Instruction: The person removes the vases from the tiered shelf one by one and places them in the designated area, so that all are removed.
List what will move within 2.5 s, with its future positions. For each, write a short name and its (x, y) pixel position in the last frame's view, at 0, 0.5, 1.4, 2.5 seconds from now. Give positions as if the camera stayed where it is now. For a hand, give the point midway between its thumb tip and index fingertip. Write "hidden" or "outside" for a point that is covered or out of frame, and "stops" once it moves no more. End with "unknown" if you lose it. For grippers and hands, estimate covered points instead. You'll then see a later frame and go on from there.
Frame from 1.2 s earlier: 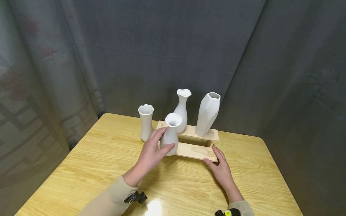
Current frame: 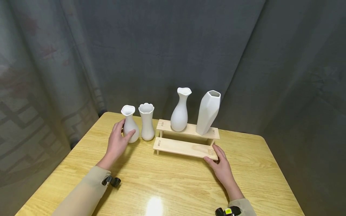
left hand: (130, 125) (130, 121) (131, 121) (148, 107)

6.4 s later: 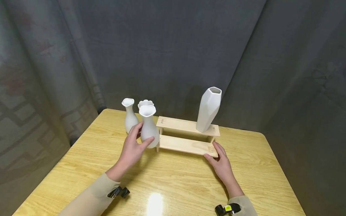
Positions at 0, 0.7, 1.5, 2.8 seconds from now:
white bulbous vase with flared neck: (149, 128) (142, 133) stops
left hand: (150, 131) (142, 135) (143, 136) (140, 119)

